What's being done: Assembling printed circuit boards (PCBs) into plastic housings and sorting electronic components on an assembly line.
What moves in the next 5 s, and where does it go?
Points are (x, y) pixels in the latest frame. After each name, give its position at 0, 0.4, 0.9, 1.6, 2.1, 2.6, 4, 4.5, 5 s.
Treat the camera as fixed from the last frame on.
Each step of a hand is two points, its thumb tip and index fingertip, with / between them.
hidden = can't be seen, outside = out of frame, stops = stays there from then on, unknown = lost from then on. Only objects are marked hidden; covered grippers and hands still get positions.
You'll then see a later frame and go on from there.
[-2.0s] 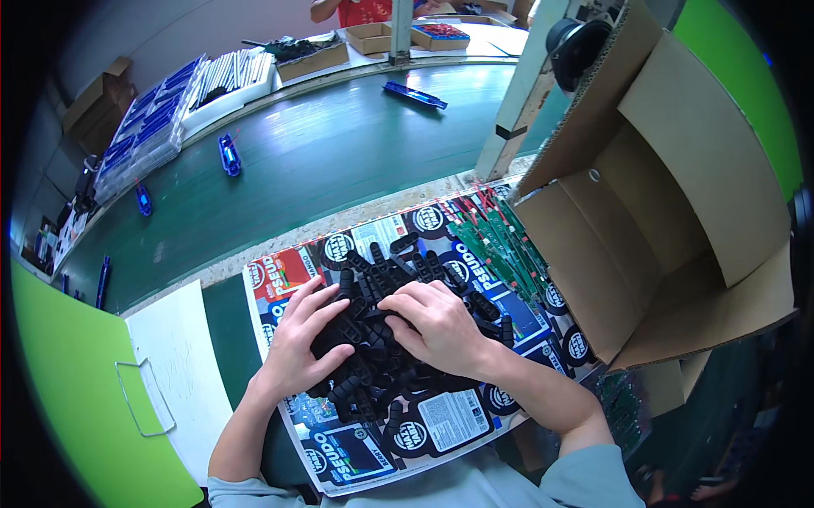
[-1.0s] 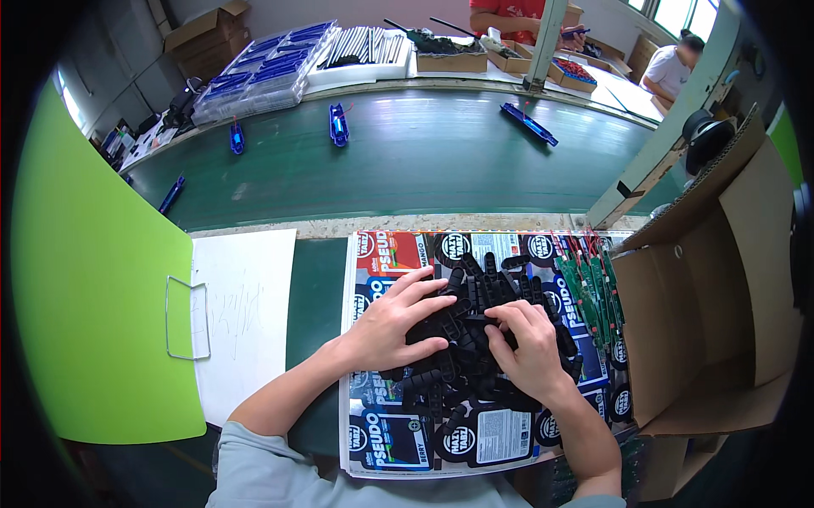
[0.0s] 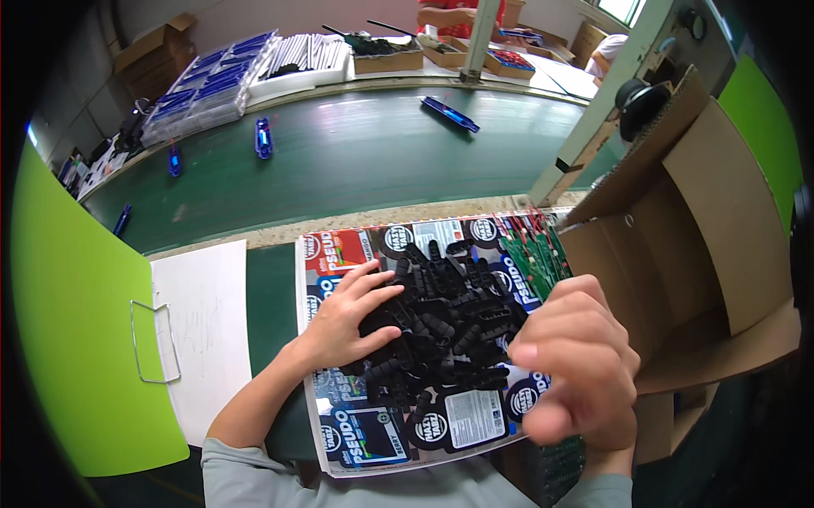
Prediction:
right hand: (489, 437)/(513, 350) outside/(504, 444) (431, 327)/(439, 297) (439, 319)/(430, 302) (454, 308)/(447, 290) (453, 308)/(448, 292) unknown

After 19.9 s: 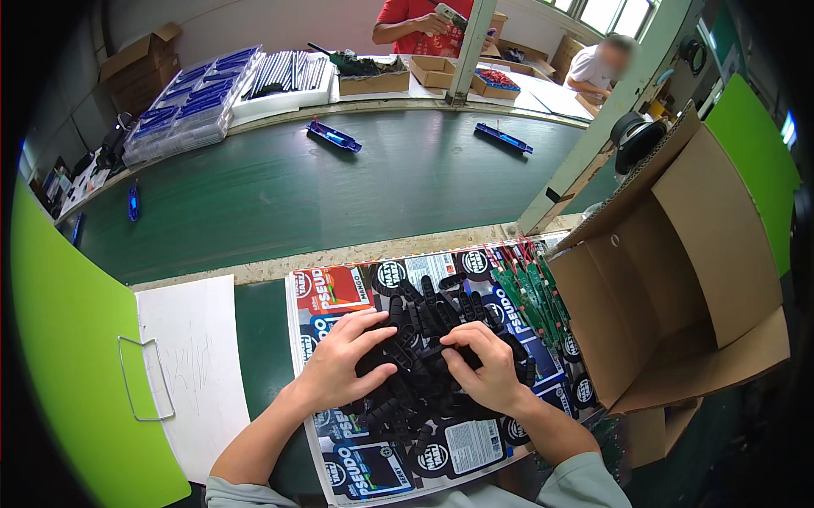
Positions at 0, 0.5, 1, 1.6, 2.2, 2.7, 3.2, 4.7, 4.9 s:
left hand: (391, 371)/(394, 330) (391, 371)/(393, 330) (359, 356)/(361, 313) (295, 270)/(316, 257) (337, 293)/(336, 277) (370, 266)/(361, 254) (436, 222)/(426, 207) (380, 291)/(378, 278) (381, 296)/(379, 279)
right hand: (448, 352)/(446, 341) (448, 352)/(446, 341) (416, 340)/(420, 330) (397, 318)/(400, 303) (407, 323)/(406, 312) (419, 331)/(420, 321) (435, 333)/(434, 323) (440, 349)/(435, 338) (438, 349)/(435, 339)

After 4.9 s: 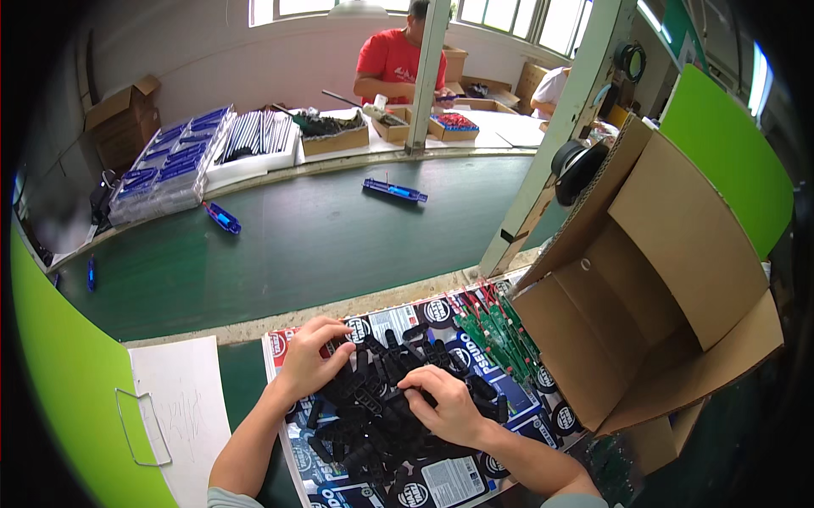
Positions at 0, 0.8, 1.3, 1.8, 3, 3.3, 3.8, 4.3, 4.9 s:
left hand: (352, 347)/(349, 331) (345, 335)/(341, 317) stops

